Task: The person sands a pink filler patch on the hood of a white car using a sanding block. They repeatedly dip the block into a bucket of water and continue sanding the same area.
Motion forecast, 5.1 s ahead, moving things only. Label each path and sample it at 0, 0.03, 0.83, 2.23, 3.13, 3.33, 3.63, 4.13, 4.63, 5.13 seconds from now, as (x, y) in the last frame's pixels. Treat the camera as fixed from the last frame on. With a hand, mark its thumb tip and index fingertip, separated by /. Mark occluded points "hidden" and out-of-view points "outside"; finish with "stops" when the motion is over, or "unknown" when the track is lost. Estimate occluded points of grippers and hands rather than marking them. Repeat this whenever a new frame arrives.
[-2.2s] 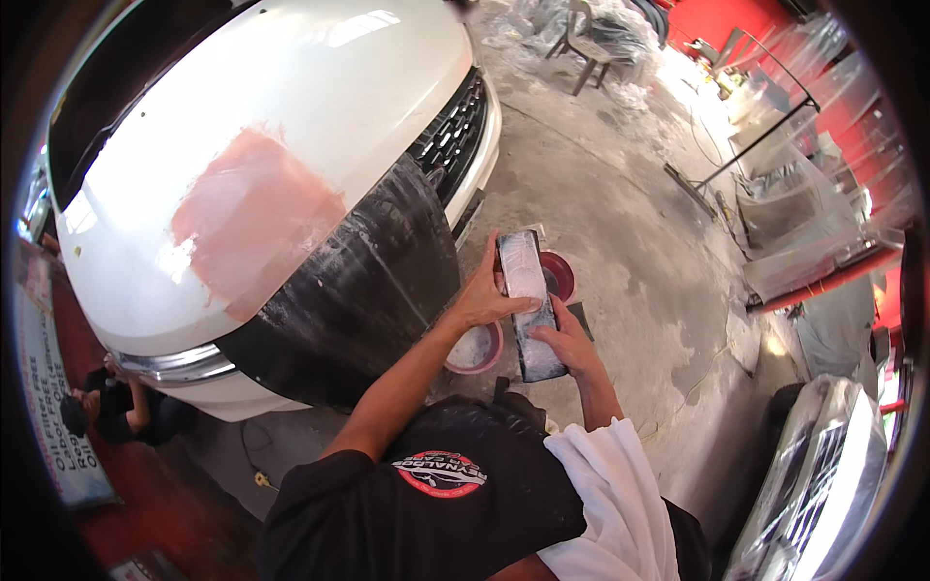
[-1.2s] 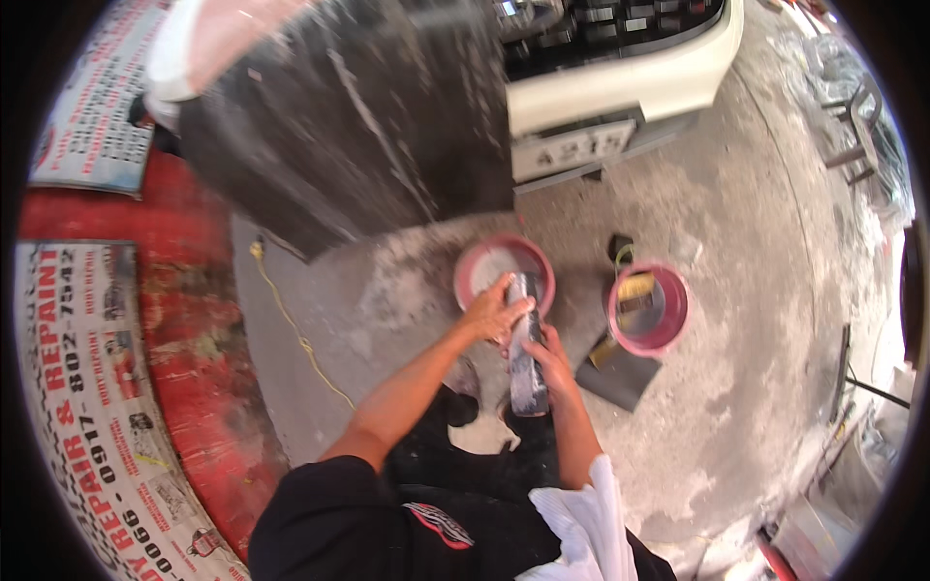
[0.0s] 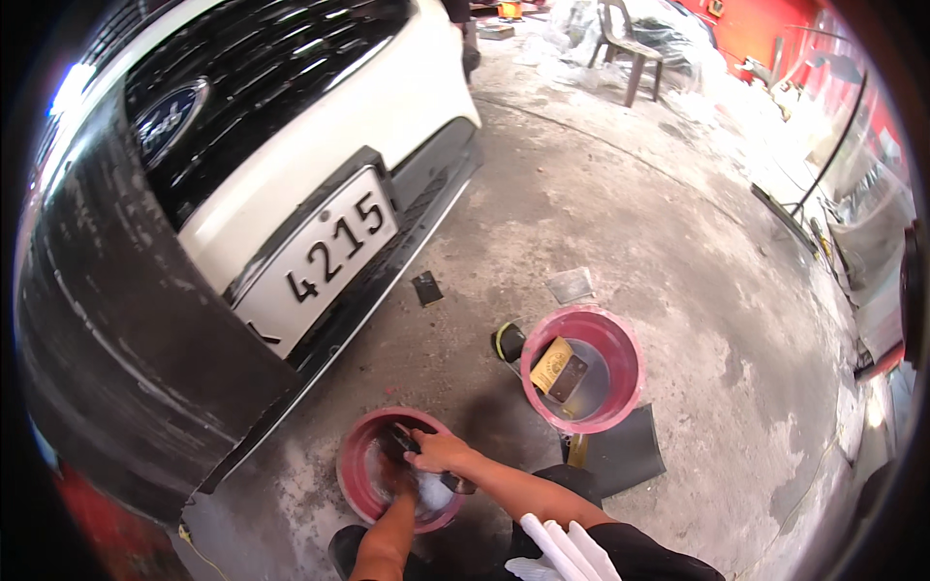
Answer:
long dark sanding block: (427, 458) (428, 461) (423, 466) (483, 491) outside outside outside outside hidden hidden
pink rag: hidden hidden hidden (88, 381) (94, 120) hidden hidden (51, 220) (47, 212) hidden
left hand: (424, 482)/(411, 456) (422, 482)/(410, 457) (413, 478)/(407, 453) (68, 374)/(79, 359) (80, 120)/(85, 105) unknown
right hand: (404, 461)/(410, 436) (402, 463)/(407, 438) (406, 469)/(400, 435) (449, 486)/(455, 483) outside outside/(248, 569) outside/(343, 561) (259, 563)/(292, 525) unknown

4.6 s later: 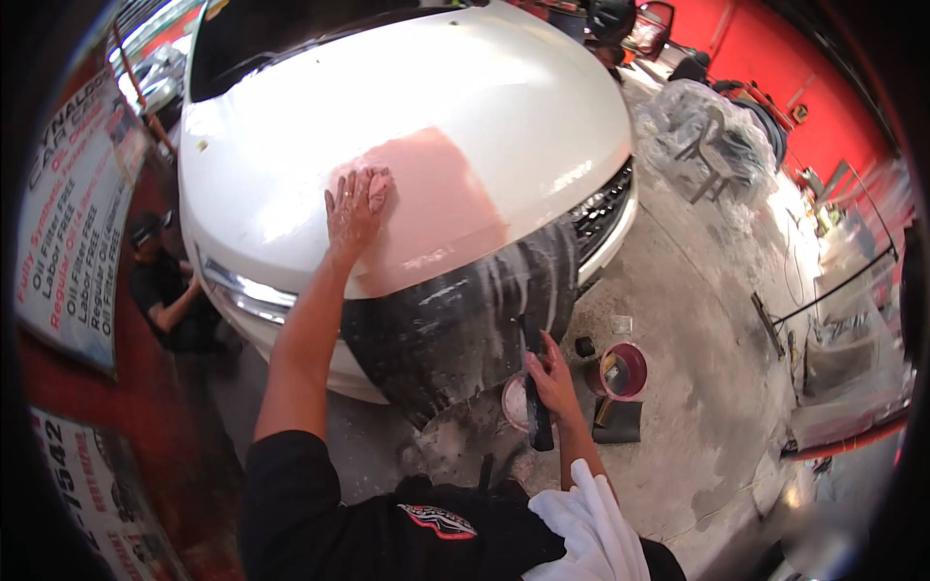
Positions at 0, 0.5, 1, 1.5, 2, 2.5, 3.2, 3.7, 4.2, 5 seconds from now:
long dark sanding block: (535, 382) (436, 213) (455, 172) (415, 173) (360, 241) (352, 254) (379, 260) (399, 269) (465, 230) (435, 257)
pink rag: (372, 189) (293, 186) (309, 172) (311, 172) (303, 178) (307, 177) (311, 169) stops
left hand: (383, 199)/(370, 173) (309, 193)/(285, 175) (328, 183)/(300, 161) (329, 182)/(304, 157) (321, 188)/(302, 167) (320, 187)/(303, 167) (337, 191)/(308, 162) stops
right hand: (528, 355)/(541, 333) (426, 220)/(429, 185) (434, 155)/(442, 134) (402, 172)/(401, 149) (363, 238)/(354, 217) (343, 237)/(342, 217) (384, 250)/(376, 228) (406, 254)/(399, 227) (456, 219)/(468, 197) (432, 242)/(438, 219)

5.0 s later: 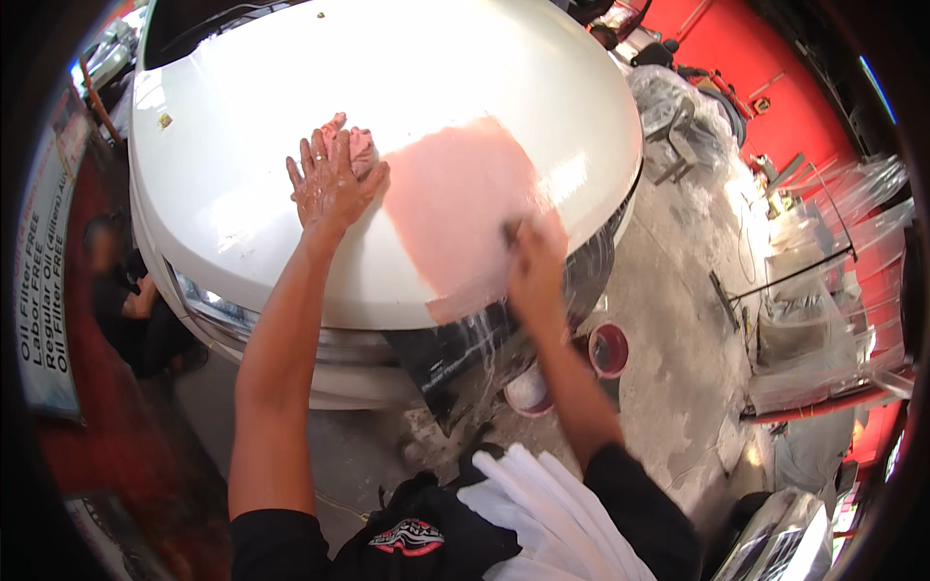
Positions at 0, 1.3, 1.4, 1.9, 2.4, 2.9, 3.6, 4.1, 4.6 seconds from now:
long dark sanding block: (519, 266) (441, 254) (459, 195) (462, 185) (454, 254) (438, 247) (453, 278) (481, 231) (533, 197)
left hand: (384, 170)/(343, 130) (368, 158)/(344, 134) (379, 156)/(353, 131) (381, 155)/(356, 130) (367, 159)/(342, 136) (345, 161)/(342, 128) (376, 170)/(349, 136) (384, 168)/(359, 131) (402, 169)/(366, 130)
right hand: (516, 249)/(520, 222) (440, 231)/(428, 203) (447, 180)/(440, 152) (449, 182)/(442, 154) (443, 235)/(433, 203) (437, 227)/(425, 195) (446, 261)/(436, 232) (477, 224)/(468, 189) (507, 166)/(511, 141)

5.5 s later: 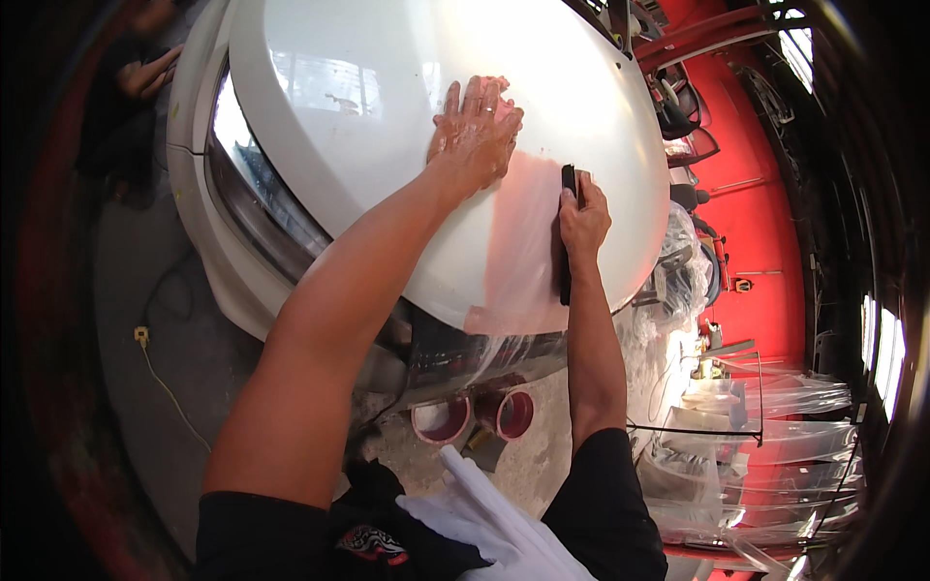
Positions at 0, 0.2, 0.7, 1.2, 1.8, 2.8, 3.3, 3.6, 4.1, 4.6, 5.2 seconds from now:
long dark sanding block: (567, 234) (494, 300) (497, 267) (522, 213) (486, 287) (529, 272) (533, 231) (527, 234) (527, 239) (509, 227) (544, 280)
left hand: (502, 130)/(503, 109) (488, 118)/(488, 96) (494, 119)/(493, 99) (487, 121)/(496, 106) (462, 114)/(481, 99) (526, 149)/(528, 107) (562, 199)/(538, 169) (548, 195)/(541, 165) (535, 207)/(533, 177) (526, 186)/(519, 157) (542, 254)/(550, 227)
right hand: (554, 201)/(571, 178) (495, 280)/(512, 252) (494, 250)/(510, 218) (508, 183)/(521, 156) (480, 276)/(494, 244) (522, 255)/(540, 227) (580, 185)/(553, 181) (598, 182)/(592, 167) stops

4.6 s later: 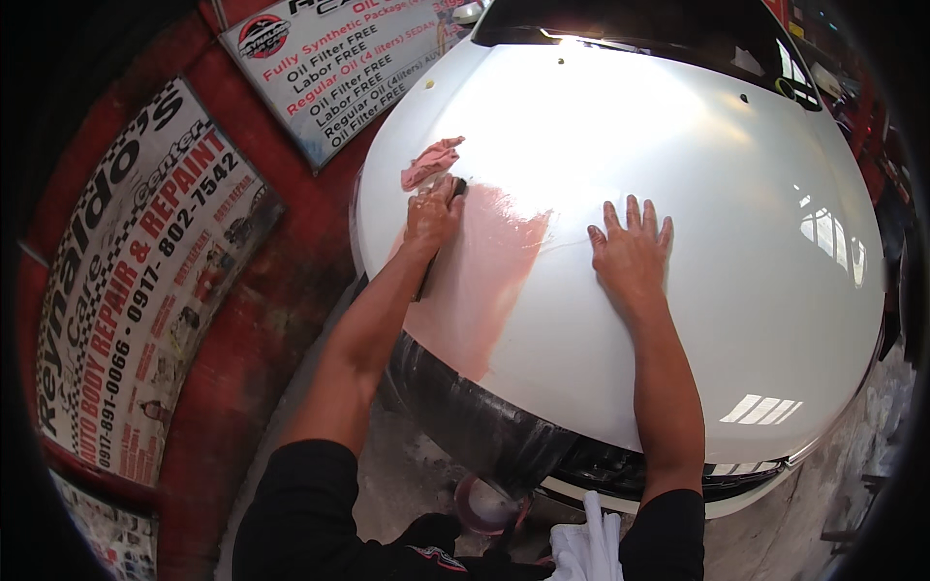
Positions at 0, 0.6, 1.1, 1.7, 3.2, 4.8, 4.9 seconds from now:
long dark sanding block: (437, 237) (480, 316) (440, 256) (468, 277) (497, 274) (426, 248) (441, 260)
left hand: (461, 209)/(452, 185) (495, 291)/(497, 258) (461, 243)/(456, 214) (489, 269)/(488, 240) (542, 247)/(551, 221) (463, 243)/(458, 214) (469, 254)/(464, 227)
right hand: (601, 231)/(616, 207) (626, 234)/(640, 210) (608, 234)/(623, 209) (611, 236)/(626, 211) (602, 233)/(616, 209) (598, 241)/(611, 214) (601, 244)/(614, 218)

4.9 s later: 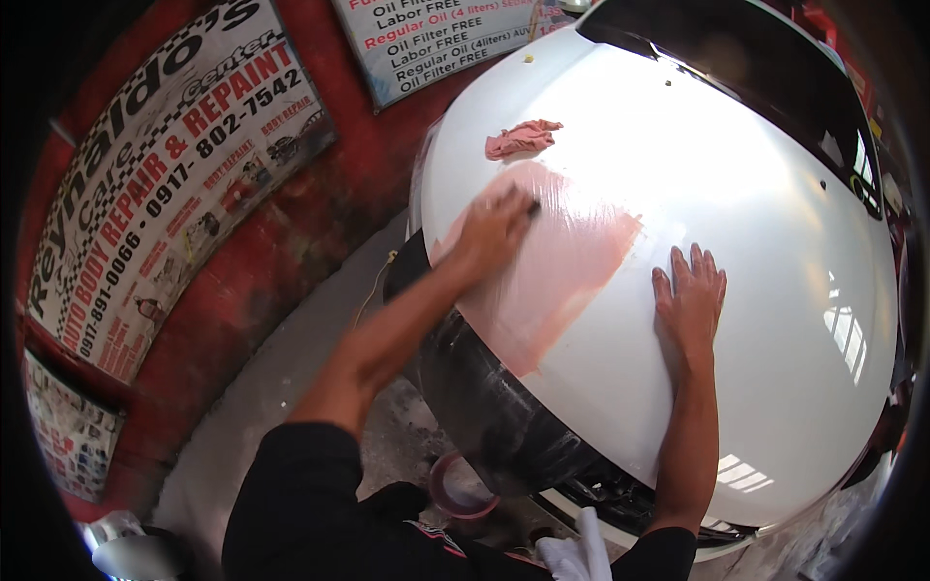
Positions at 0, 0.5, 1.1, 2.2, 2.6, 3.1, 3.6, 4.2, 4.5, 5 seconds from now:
long dark sanding block: (497, 238) (479, 304) (457, 290) (523, 232) (514, 228) (525, 304) (517, 268) (543, 234) (525, 207) (499, 225)
left hand: (528, 241)/(530, 211) (503, 283)/(497, 251) (481, 274)/(469, 243) (548, 232)/(557, 200) (545, 223)/(546, 192) (541, 288)/(554, 258) (532, 257)/(544, 227) (577, 233)/(584, 204) (570, 201)/(573, 173) (534, 216)/(533, 185)

